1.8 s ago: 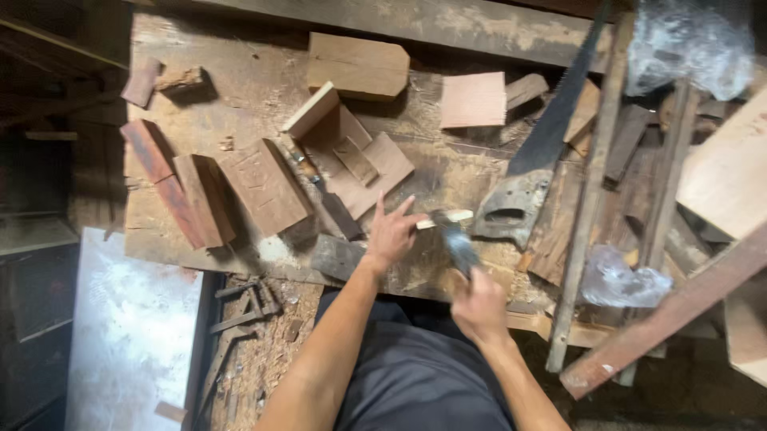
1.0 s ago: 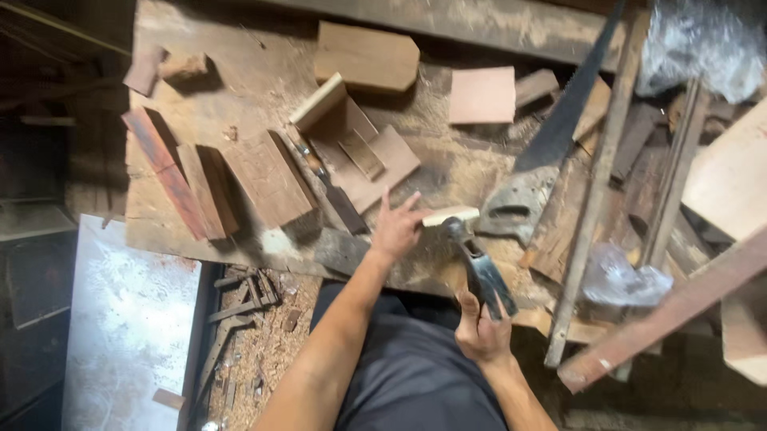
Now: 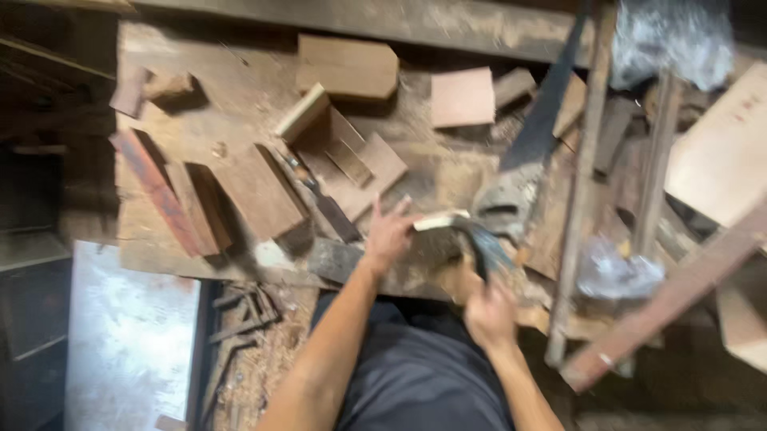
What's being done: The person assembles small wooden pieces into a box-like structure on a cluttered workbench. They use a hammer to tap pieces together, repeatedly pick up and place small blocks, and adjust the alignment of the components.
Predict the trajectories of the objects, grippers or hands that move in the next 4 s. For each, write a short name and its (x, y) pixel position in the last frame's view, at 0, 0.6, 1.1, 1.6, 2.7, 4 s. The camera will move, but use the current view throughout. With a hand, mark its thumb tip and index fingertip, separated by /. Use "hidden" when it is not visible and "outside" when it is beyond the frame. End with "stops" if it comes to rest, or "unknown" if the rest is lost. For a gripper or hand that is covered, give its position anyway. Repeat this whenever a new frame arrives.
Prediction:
black claw hammer: (485, 257) (492, 253) (495, 254) (444, 212) stops
brown plywood square: (440, 223) (440, 225) (422, 221) (392, 245) (376, 239) (396, 220)
left hand: (413, 224)/(427, 212) (414, 229)/(426, 217) (407, 244)/(411, 235) (377, 271)/(386, 271) (361, 256)/(367, 259) (343, 215)/(345, 209)
right hand: (475, 280)/(473, 267) (474, 269)/(475, 261) (495, 256)/(488, 274) (450, 214)/(426, 210) (397, 246)/(399, 238) (424, 205)/(435, 189)

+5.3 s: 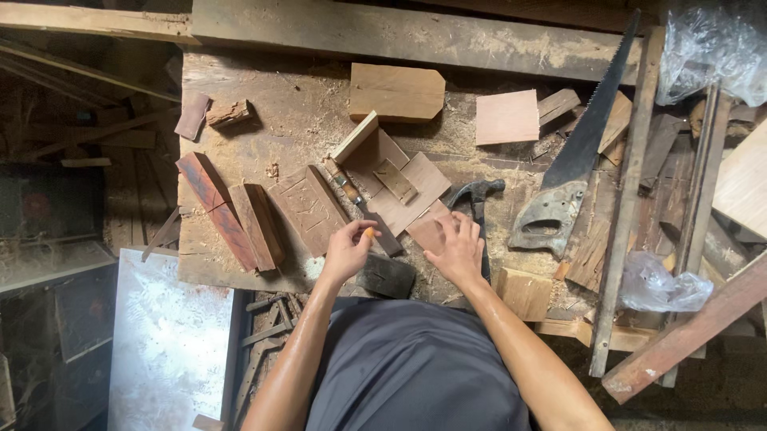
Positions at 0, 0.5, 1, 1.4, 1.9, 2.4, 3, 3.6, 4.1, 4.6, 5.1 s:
left hand: (369, 231)/(374, 223) (370, 240)/(375, 232) (377, 241)/(382, 233) (377, 239)/(382, 231) (377, 240)/(381, 232) (376, 241)/(382, 232) (377, 242)/(382, 233) (378, 241)/(383, 234) (383, 241)/(388, 235) (392, 247)/(400, 242) (408, 257)/(413, 251)
right hand: (426, 256)/(439, 220) (426, 254)/(439, 218) (423, 250)/(442, 215) (425, 253)/(438, 225) (426, 252)/(438, 224) (426, 251)/(438, 223) (426, 252)/(439, 224) (427, 253)/(440, 224) (446, 246)/(458, 218) (479, 270)/(494, 253) (512, 276)/(515, 267)

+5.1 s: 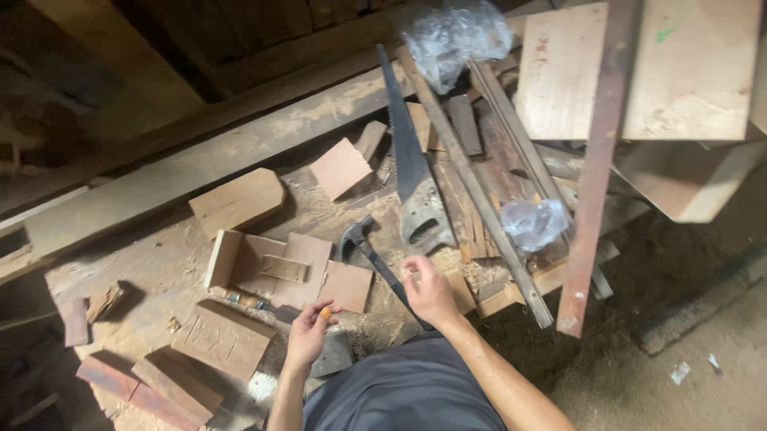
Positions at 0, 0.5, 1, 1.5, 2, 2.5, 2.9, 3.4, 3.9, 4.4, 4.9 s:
pale pink plywood square: (340, 169) (340, 169) (340, 169) (353, 165) (354, 156) (331, 167) stops
left hand: (327, 312)/(332, 304) (328, 297)/(333, 287) (336, 289)/(339, 279) (339, 271)/(343, 264) (324, 296)/(329, 288) (289, 337)/(295, 325) (242, 374)/(250, 357) (230, 386)/(240, 369) (220, 375)/(229, 357) (198, 358)/(209, 342) (181, 352)/(191, 335)
right hand: (406, 279)/(406, 269) (416, 244)/(424, 223) (396, 177)/(404, 156) (375, 170)/(375, 165) (388, 168)/(387, 162) (333, 273)/(329, 260) (292, 370)/(285, 332) (243, 351)/(238, 322) (215, 345)/(208, 320) (210, 329)/(205, 307) (157, 312)/(147, 291)

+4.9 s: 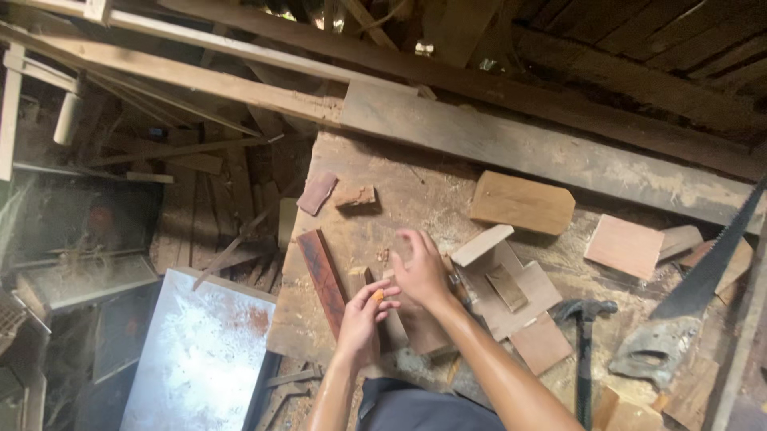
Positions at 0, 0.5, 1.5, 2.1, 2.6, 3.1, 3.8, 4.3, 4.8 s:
small rough wood chunk: (355, 195) (369, 214) (392, 183) stops
left hand: (378, 292)/(389, 280) (371, 289)/(381, 279) (399, 315)/(412, 305) (408, 316)/(419, 306) (422, 322)/(435, 315) (445, 326)/(459, 319) (486, 340)/(497, 333) (507, 346)/(514, 339) (522, 345)/(530, 339)
right hand: (396, 253)/(400, 230) (379, 225)/(382, 209) (495, 335)/(505, 327) (507, 360)/(511, 351) (499, 375)/(505, 363) (523, 377)/(528, 366) (577, 373)/(579, 376) (607, 372)/(621, 359) (606, 377)/(612, 363)

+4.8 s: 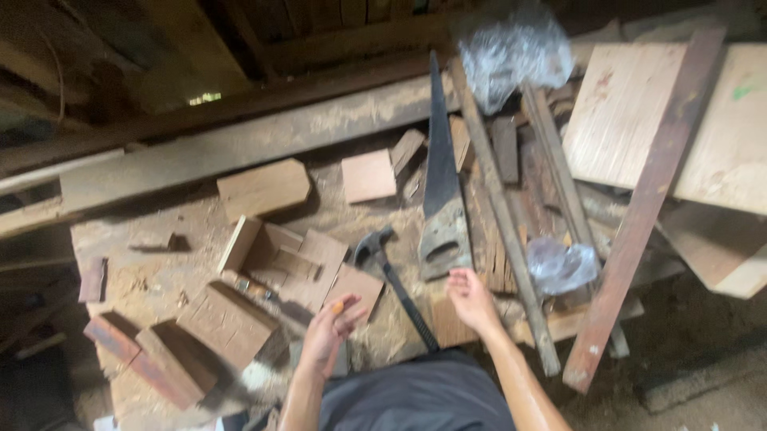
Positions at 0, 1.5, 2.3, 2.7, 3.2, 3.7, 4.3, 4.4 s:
pale pink plywood square: (368, 176) (368, 176) (368, 176) (368, 176) (401, 177) (375, 259) (364, 274) (364, 274)
hand saw: (441, 180) (441, 180) (441, 180) (441, 180) (441, 180) (441, 180) (365, 210) (368, 211)
thick tan wood block: (459, 141) (459, 141) (436, 180) (454, 194) stops
left hand: (336, 303)/(351, 293) (354, 278)/(367, 271) (378, 246)/(391, 242) (377, 252)/(389, 249) (333, 280)/(347, 272) (323, 297)/(335, 287) (286, 322)/(302, 309) (281, 323)/(297, 310)
right hand: (448, 286)/(452, 272) (438, 188)/(460, 170) (440, 199)/(444, 200) (406, 195)/(421, 182) (422, 193)/(430, 185) (398, 252)/(397, 244) (392, 260)/(402, 237) (391, 277)/(407, 249)

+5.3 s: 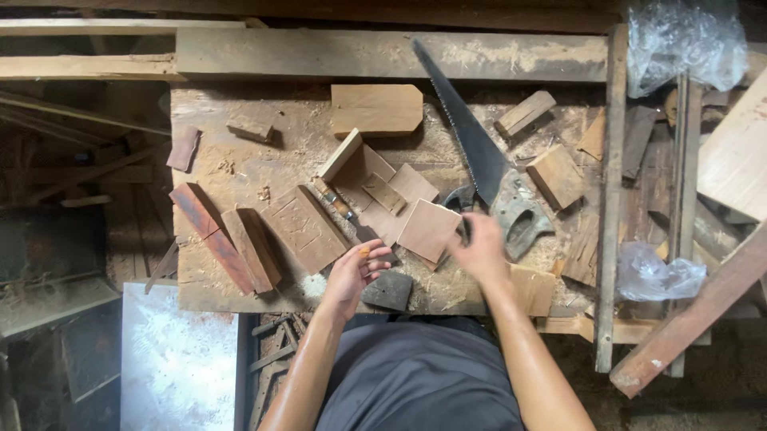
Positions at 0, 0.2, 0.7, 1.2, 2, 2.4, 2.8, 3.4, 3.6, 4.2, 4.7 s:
pale pink plywood square: (429, 230) (426, 227) (428, 224) (466, 212) (465, 260) (450, 258) (448, 249) (455, 248) (453, 250) (465, 255) (421, 254)
left hand: (363, 247)/(380, 240) (366, 247)/(382, 240) (367, 245)/(383, 238) (366, 245)/(381, 239) (377, 247)/(392, 240) (373, 247)/(387, 241) (372, 245)/(386, 238) (369, 241)/(383, 234) (373, 239)/(388, 232) (389, 239)/(397, 232) (410, 248)/(416, 249)
right hand: (443, 238)/(466, 212) (416, 260)/(439, 204) (421, 256)/(429, 212) (491, 209)/(489, 202) (467, 245)/(466, 250) (464, 248)/(454, 243) (454, 247)/(452, 222) (435, 269)/(462, 219) (432, 268)/(459, 224) (481, 287)/(451, 228) (475, 241)/(470, 231)

